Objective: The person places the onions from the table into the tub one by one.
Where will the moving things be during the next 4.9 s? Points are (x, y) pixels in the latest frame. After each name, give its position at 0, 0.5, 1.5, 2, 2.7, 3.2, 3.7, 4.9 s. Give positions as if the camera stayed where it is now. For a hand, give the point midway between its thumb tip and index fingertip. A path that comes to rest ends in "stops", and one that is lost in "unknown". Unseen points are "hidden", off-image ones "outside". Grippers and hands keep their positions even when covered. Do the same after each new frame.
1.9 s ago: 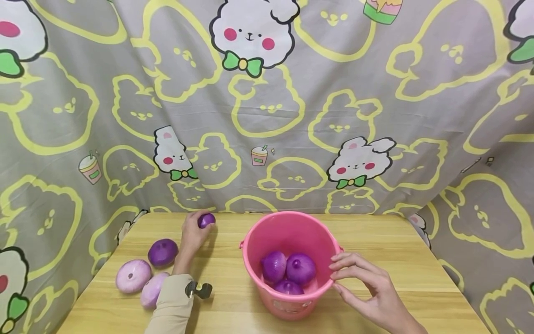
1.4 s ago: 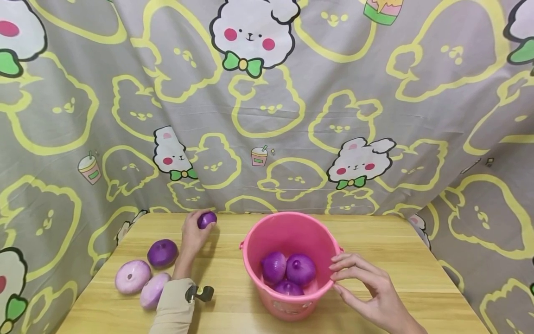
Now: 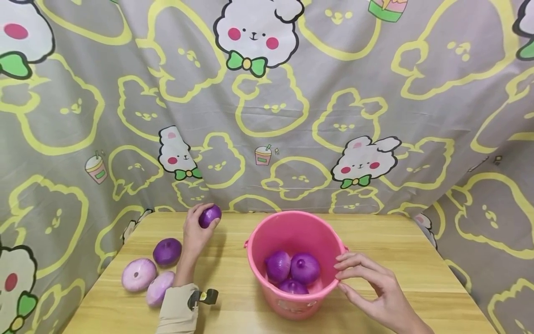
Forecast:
purple onion: (209, 216) (207, 215) (205, 211) (204, 209) (206, 208) (215, 213) stops
left hand: (214, 214) (212, 211) (211, 208) (210, 207) (213, 205) (221, 212) (222, 213) (225, 215)

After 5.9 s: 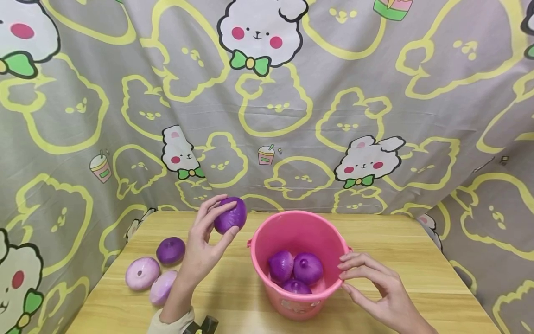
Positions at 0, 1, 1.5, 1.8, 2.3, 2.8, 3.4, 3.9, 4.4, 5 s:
purple onion: (229, 215) (242, 222) (249, 225) (252, 227) (259, 231) (267, 234) (274, 238) (280, 243) (284, 247) (282, 275)
left hand: (236, 218) (249, 226) (256, 230) (260, 233) (267, 236) (276, 242) (284, 247) (289, 252) (294, 257) (293, 263)

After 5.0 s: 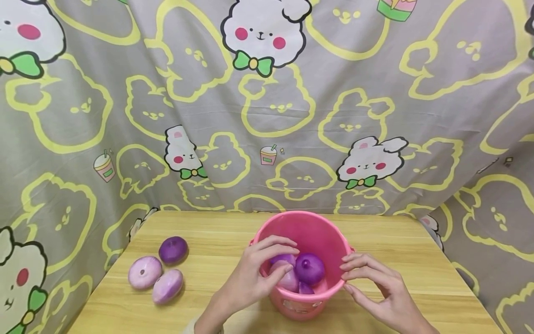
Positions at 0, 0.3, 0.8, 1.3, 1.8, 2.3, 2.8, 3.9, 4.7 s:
left hand: (296, 263) (293, 258) (266, 241) (250, 244) (234, 248) (224, 251) (211, 256) (190, 270) (179, 281)

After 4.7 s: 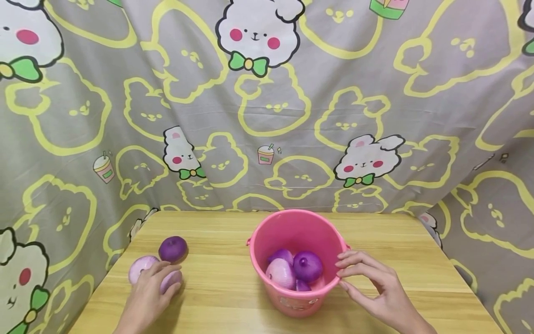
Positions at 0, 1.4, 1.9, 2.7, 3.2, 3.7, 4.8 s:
light purple onion: (168, 285) (172, 285) (174, 285) (176, 276) (180, 272) (185, 265) (197, 248)
left hand: (177, 279) (182, 283) (186, 282) (187, 275) (191, 270) (196, 264) (209, 248)

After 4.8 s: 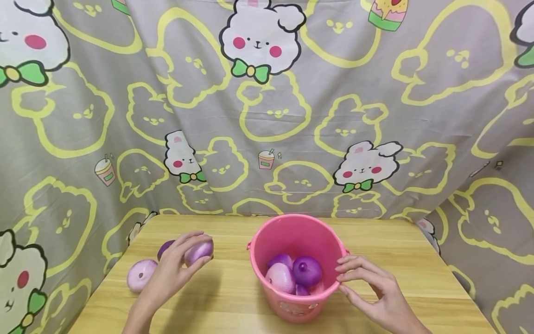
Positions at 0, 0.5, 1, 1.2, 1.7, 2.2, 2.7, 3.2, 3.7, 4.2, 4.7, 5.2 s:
light purple onion: (199, 250) (203, 243) (210, 237) (211, 233) (214, 227) (218, 221) (219, 217) (224, 217) (229, 217) (231, 217) (235, 217) (238, 216)
left hand: (209, 251) (214, 242) (219, 237) (221, 234) (222, 227) (225, 221) (227, 219) (230, 220) (234, 222) (236, 223) (240, 223) (243, 223)

